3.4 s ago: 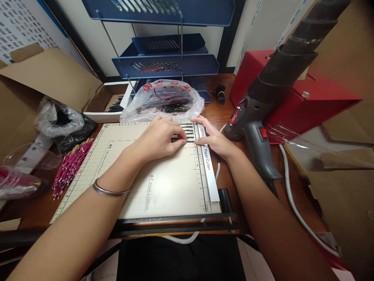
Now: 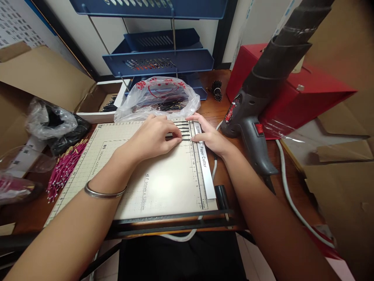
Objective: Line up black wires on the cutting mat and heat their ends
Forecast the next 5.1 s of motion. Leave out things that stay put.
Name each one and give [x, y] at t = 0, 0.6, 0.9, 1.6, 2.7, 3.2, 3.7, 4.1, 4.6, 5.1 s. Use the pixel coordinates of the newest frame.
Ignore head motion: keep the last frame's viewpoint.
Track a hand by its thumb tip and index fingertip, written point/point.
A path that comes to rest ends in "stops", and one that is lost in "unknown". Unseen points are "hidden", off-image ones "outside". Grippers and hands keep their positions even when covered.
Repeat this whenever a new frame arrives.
left hand: [178, 139]/[179, 142] [179, 138]/[180, 142] [180, 139]/[180, 142] [179, 133]/[179, 136] [181, 134]/[180, 137] [180, 135]/[181, 137] [180, 132]/[179, 135] [180, 129]/[178, 132] stops

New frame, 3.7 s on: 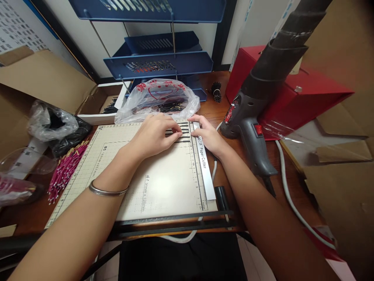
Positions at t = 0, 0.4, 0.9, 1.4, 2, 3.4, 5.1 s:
left hand: [180, 133]/[179, 136] [180, 130]/[179, 133] [180, 131]/[179, 134] [180, 129]/[179, 132] [181, 127]/[180, 130] [181, 127]/[180, 131] [174, 117]/[175, 117]

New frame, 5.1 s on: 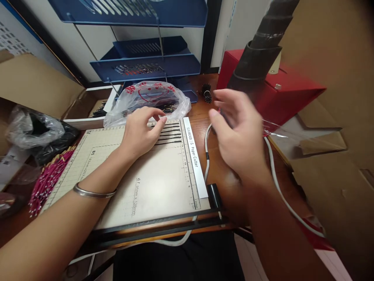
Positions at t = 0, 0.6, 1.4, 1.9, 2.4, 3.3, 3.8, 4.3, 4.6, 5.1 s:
gray heat gun: [250, 78] [243, 96] [243, 91] [236, 73] [244, 46] [257, 2] [245, 5] outside outside outside
left hand: [164, 118]/[166, 118] [153, 120]/[157, 122] [149, 121]/[154, 123] [147, 119]/[151, 124] [152, 128]/[154, 132] [143, 124]/[135, 137] [141, 125]/[132, 137] [143, 126]/[134, 138] [142, 124]/[134, 136] [144, 123]/[136, 134]

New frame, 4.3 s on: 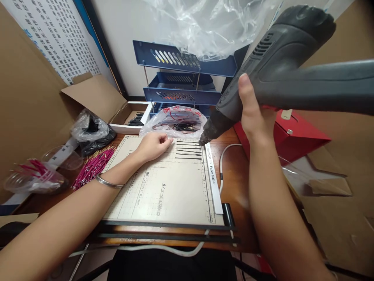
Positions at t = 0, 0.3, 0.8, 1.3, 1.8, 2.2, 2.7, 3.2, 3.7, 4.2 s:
gray heat gun: [269, 72] [272, 70] [278, 68] [263, 76] [261, 76] [262, 73] [272, 73] stops
left hand: [172, 140]/[162, 148] [171, 138]/[163, 147] [173, 137]/[165, 145] [168, 129]/[163, 138] [171, 131]/[165, 140] [172, 132]/[165, 141] [173, 133]/[165, 142] [171, 135]/[162, 143] [178, 144]/[174, 131] [180, 148]/[175, 133]
right hand: [245, 86]/[258, 73] [245, 83]/[262, 69] [249, 72]/[259, 64] [244, 76]/[249, 66] [247, 76]/[247, 61] [240, 74]/[250, 54] [246, 74]/[254, 62] [245, 77]/[253, 59] [250, 71]/[253, 57] [245, 74]/[253, 60]

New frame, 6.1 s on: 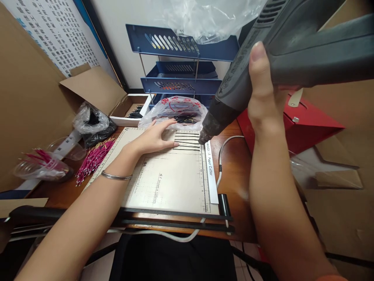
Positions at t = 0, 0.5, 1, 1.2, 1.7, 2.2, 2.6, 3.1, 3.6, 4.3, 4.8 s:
gray heat gun: [276, 45] [273, 50] [273, 47] [275, 51] [272, 53] [279, 49] [281, 49] [275, 51] [280, 43] [278, 46] [275, 44]
left hand: [180, 144]/[177, 122] [179, 138]/[176, 123] [179, 140]/[177, 124] [179, 138]/[177, 123] [188, 138]/[186, 126] [194, 149]/[188, 132] [182, 134]/[183, 128] [182, 136]/[184, 137] [190, 152]/[184, 137] [182, 139]/[179, 142] [186, 147]/[182, 134]
right hand: [252, 50]/[257, 33] [244, 54]/[251, 41] [248, 51]/[256, 37] [244, 55]/[255, 42] [245, 59]/[251, 46] [254, 50]/[259, 35] [256, 49]/[263, 37] [250, 53]/[258, 40] [253, 47]/[259, 36] [251, 51]/[259, 33] [249, 50]/[254, 34]

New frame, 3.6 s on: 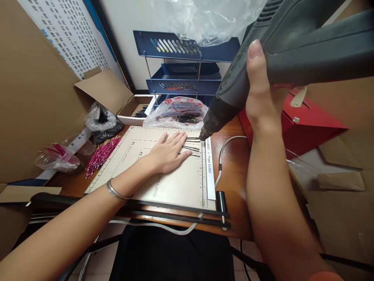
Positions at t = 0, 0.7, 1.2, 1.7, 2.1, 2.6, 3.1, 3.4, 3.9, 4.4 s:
gray heat gun: [274, 45] [273, 47] [270, 46] [270, 40] [272, 42] [265, 48] [269, 41] [268, 47] [272, 41] [274, 40]
left hand: [190, 151]/[185, 136] [183, 137]/[181, 141] [186, 145]/[184, 134] [177, 143]/[177, 133] [169, 149]/[159, 164] [180, 161]/[180, 147] [184, 151]/[179, 137] [188, 160]/[183, 141] [170, 158]/[173, 149] [181, 165]/[178, 150]
right hand: [247, 50]/[255, 38] [246, 53]/[255, 35] [244, 52]/[250, 37] [246, 45]/[248, 29] [249, 47]/[254, 34] [238, 54]/[247, 39] [242, 49]/[251, 37] [236, 55]/[254, 39] [244, 46]/[256, 32] [249, 44]/[255, 30]

